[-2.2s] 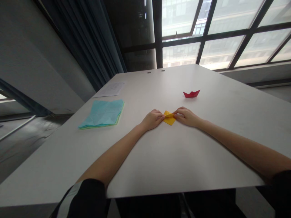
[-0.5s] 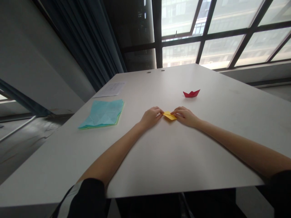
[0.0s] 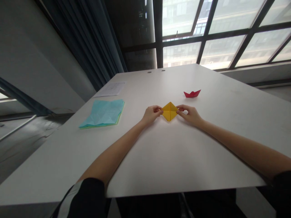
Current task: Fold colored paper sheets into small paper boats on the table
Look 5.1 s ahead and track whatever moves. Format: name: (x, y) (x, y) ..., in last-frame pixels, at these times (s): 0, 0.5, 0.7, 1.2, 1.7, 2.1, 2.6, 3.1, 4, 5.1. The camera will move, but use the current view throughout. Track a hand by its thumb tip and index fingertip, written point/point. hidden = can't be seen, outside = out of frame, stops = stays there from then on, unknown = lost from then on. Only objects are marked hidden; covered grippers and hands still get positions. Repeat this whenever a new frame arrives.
yellow origami paper boat: (170, 111) (170, 118) (169, 119) (169, 119) (170, 119) (168, 119) (170, 115) (168, 112) (169, 119) (171, 116)
left hand: (163, 112)/(163, 111) (164, 117)/(165, 117) (164, 117)/(166, 117) (164, 121)/(165, 120) (170, 121)/(169, 118) (170, 122)/(161, 119) (169, 119)/(164, 117) (172, 114)/(168, 116) (164, 119)/(169, 117) (169, 113)/(169, 113)
right hand: (177, 111)/(175, 109) (176, 116)/(174, 115) (177, 117)/(174, 115) (176, 119)/(173, 119) (174, 119)/(171, 118) (174, 119)/(171, 117) (174, 118)/(174, 116) (169, 120)/(170, 117) (176, 118)/(172, 117) (173, 111)/(171, 109)

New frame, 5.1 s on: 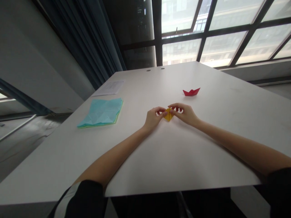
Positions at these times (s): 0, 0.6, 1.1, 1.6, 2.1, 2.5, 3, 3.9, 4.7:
yellow origami paper boat: (168, 115) (168, 118) (170, 107) (165, 111) (171, 114) (170, 115) (169, 115) (167, 109) (169, 114)
right hand: (171, 110)/(169, 108) (171, 113)/(170, 113) (174, 105)/(174, 106) (171, 107)/(171, 106) (171, 107)/(171, 107) (172, 106)/(170, 107) (169, 113)/(168, 110) (171, 108)/(169, 107) (174, 115)/(173, 115)

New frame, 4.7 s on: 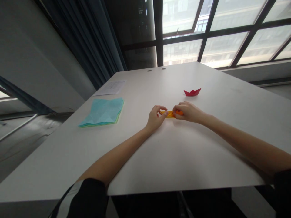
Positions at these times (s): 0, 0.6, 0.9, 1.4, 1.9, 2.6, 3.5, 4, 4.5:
yellow origami paper boat: (171, 114) (173, 118) (173, 118) (173, 118) (182, 105) (194, 98) (198, 96) stops
left hand: (167, 112)/(167, 111) (172, 121)/(170, 116) (172, 122)/(170, 116) (173, 122)/(170, 116) (174, 123)/(165, 108) unknown
right hand: (176, 115)/(175, 115) (174, 120)/(170, 114) (175, 121)/(170, 113) (175, 122)/(169, 112) (187, 103)/(183, 104) (199, 96)/(195, 96) (175, 118)/(171, 113) stops

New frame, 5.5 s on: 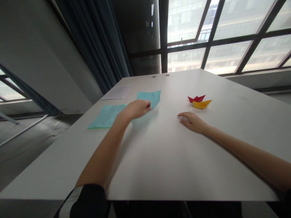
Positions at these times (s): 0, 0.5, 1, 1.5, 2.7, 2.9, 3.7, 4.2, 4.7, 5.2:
light blue paper sheet: (145, 104) (174, 121) (173, 122) (174, 112) (176, 114) (175, 121) (174, 124) stops
left hand: (150, 109)/(149, 110) (174, 137)/(172, 137) (158, 121)/(159, 115) (159, 111)/(161, 109) (158, 106)/(158, 105) (158, 113)/(159, 109) (168, 132)/(162, 115) (160, 137)/(160, 116) (158, 123)/(154, 112) (162, 124)/(156, 116)
right hand: (182, 120)/(178, 116) (186, 113)/(184, 114) (187, 117)/(188, 114) (191, 110)/(192, 108) (193, 107)/(192, 105) (188, 111)/(188, 109) (186, 132)/(178, 117) (187, 124)/(185, 124) (192, 108)/(190, 109) (185, 122)/(181, 120)

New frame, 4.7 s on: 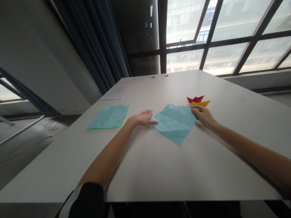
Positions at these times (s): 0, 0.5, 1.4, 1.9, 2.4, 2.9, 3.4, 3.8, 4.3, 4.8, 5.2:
light blue paper sheet: (175, 123) (174, 124) (174, 120) (174, 120) (173, 126) (175, 125) (171, 125) (172, 125) (172, 126) (177, 121) (171, 117)
left hand: (158, 123)/(153, 112) (162, 124)/(156, 116) (158, 114)/(158, 110) (157, 115)/(157, 114) (165, 122)/(165, 120) (173, 128)/(170, 116) (159, 130)/(157, 115) (150, 133)/(154, 114) (151, 134)/(155, 115) (160, 116)/(160, 114) (156, 110)/(155, 109)
right hand: (191, 108)/(190, 109) (185, 122)/(181, 120) (186, 119)/(186, 113) (190, 116)/(188, 116) (188, 120)/(182, 121) (183, 128)/(176, 118) (184, 129)/(177, 118) (192, 119)/(184, 115) (188, 118)/(186, 119) (189, 111)/(189, 114) (189, 115)/(187, 105)

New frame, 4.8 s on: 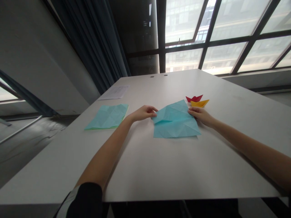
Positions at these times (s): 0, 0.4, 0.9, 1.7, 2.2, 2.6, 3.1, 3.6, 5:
light blue paper sheet: (175, 121) (170, 117) (173, 122) (172, 124) (172, 125) (173, 126) (173, 125) (172, 126) (173, 121)
left hand: (158, 116)/(159, 113) (154, 110)/(154, 109) (149, 119)/(151, 119) (145, 117)/(149, 118) (151, 118)/(150, 118) (170, 125)/(167, 122) (176, 131)/(169, 118) (168, 131)/(155, 116) (163, 125)/(154, 116)
right hand: (188, 111)/(187, 113) (187, 115)/(185, 105) (191, 117)/(188, 113) (195, 116)/(189, 117) (192, 117)/(189, 119) (181, 122)/(179, 121) (178, 132)/(173, 120) (182, 132)/(177, 116) (186, 119)/(182, 117)

